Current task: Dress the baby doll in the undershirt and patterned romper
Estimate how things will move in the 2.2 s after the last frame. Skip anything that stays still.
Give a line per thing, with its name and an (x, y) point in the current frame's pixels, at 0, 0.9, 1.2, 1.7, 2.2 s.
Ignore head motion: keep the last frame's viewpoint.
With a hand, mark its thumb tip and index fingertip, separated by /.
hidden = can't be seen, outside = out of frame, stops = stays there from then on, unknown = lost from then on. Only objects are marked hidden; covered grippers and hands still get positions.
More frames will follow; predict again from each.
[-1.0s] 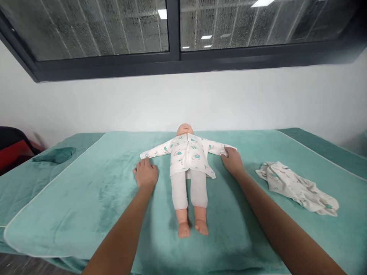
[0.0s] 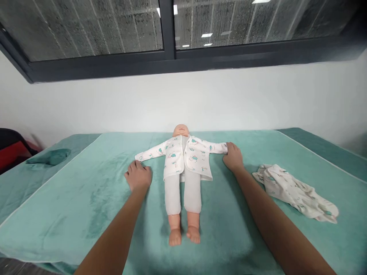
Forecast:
patterned romper pants: (294, 191) (294, 191) (294, 191) (294, 191) (262, 180)
left hand: (144, 167)/(139, 162) (144, 168)/(140, 159) (144, 168)/(140, 158) (142, 168)/(139, 159) (154, 198)/(155, 191)
right hand: (228, 154)/(226, 144) (179, 141)/(178, 136) (186, 156)/(187, 144) (236, 189)/(234, 173) (278, 184)/(271, 178)

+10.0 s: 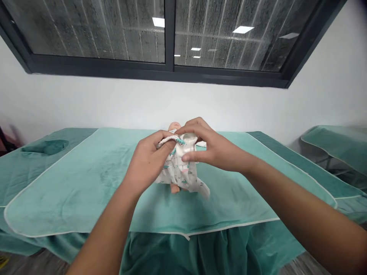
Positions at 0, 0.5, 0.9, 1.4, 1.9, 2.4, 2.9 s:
patterned romper pants: (181, 164) (187, 177) (177, 176) (177, 186) (180, 178) (176, 184) (181, 193)
left hand: (175, 143)/(180, 143) (182, 148)/(184, 144) (176, 143)/(184, 136) (178, 144)/(181, 146) (183, 157)/(184, 154) (176, 163)/(178, 153) (179, 190)/(184, 180)
right hand: (182, 155)/(176, 138) (193, 106)/(199, 122) (192, 119)/(189, 131) (180, 167)/(175, 167) (186, 139)/(179, 141) (183, 154)/(176, 160) (186, 161)/(176, 163)

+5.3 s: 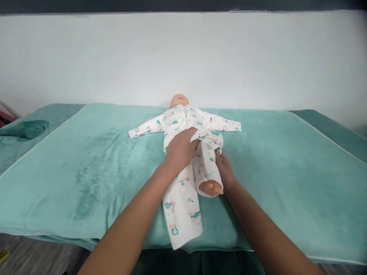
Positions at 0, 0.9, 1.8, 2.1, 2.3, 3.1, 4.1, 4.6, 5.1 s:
baby doll: (188, 141) (183, 143) (183, 143) (183, 143) (183, 143) (183, 143) (183, 143) (183, 143) (184, 152)
patterned romper pants: (191, 183) (180, 173) (181, 176) (177, 180) (177, 180) (184, 181) (190, 185) (190, 202) (189, 202)
left hand: (197, 139)/(202, 139) (176, 134)/(182, 140) (179, 143)/(178, 140) (174, 141)/(175, 139) (174, 139)/(173, 142) (173, 141)/(179, 143) (178, 168)/(182, 163) (173, 214)/(167, 202) (170, 203)/(170, 192)
right hand: (211, 147)/(204, 148) (186, 139)/(187, 145) (191, 143)/(189, 142) (181, 150)/(182, 157) (175, 164)/(179, 163) (186, 171)/(176, 162) (181, 169)/(175, 165) (181, 184)/(180, 183) (180, 181)/(185, 179)

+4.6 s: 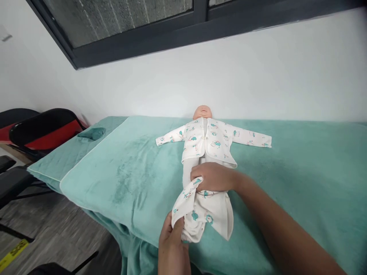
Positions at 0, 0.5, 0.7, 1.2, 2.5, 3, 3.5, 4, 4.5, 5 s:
baby doll: (202, 159) (201, 159) (201, 159) (202, 157) (203, 156) (203, 150) stops
patterned long-sleeved undershirt: (206, 140) (206, 140) (206, 140) (206, 140) (206, 140) (205, 138) (206, 136) (207, 138) (207, 125) (207, 125)
patterned romper pants: (203, 208) (202, 207) (201, 204) (193, 192) (197, 184) (201, 186) (201, 186) (201, 186) (201, 188) (202, 176)
left hand: (186, 214)/(183, 203) (184, 203)/(185, 195) (182, 193)/(181, 186) (177, 173)/(179, 171) (177, 178)/(177, 182) (192, 150)/(189, 144) (183, 138)/(182, 142) (183, 157)/(182, 157) (184, 169)/(181, 169) (188, 146)/(185, 148)
right hand: (196, 189)/(196, 188) (196, 186)/(201, 186) (198, 188)/(196, 184) (194, 182)/(197, 179) (196, 169)/(196, 171) (209, 148)/(216, 144) (224, 136)/(227, 143) (235, 153)/(240, 157) (220, 168)/(225, 167) (223, 145)/(220, 138)

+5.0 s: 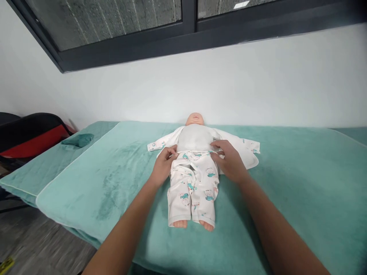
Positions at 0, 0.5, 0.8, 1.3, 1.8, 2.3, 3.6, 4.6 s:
baby doll: (194, 159) (194, 159) (194, 159) (194, 159) (193, 150) (192, 150) (192, 150) (193, 155)
patterned romper pants: (193, 187) (195, 180) (196, 179) (196, 179) (195, 177) (198, 181) (197, 176) (198, 177)
left hand: (179, 155)/(176, 157) (182, 135)/(180, 139) (179, 145)/(180, 147) (180, 149)/(180, 147) (182, 142)/(181, 142) (179, 140)/(178, 143) (179, 129)/(180, 132) (179, 150)/(179, 149)
right hand: (214, 154)/(211, 147) (211, 136)/(210, 138) (209, 138)/(214, 148) (209, 147)/(209, 144) (207, 143)/(207, 138) (212, 141)/(212, 141) (205, 126)/(207, 131) (209, 148)/(207, 146)

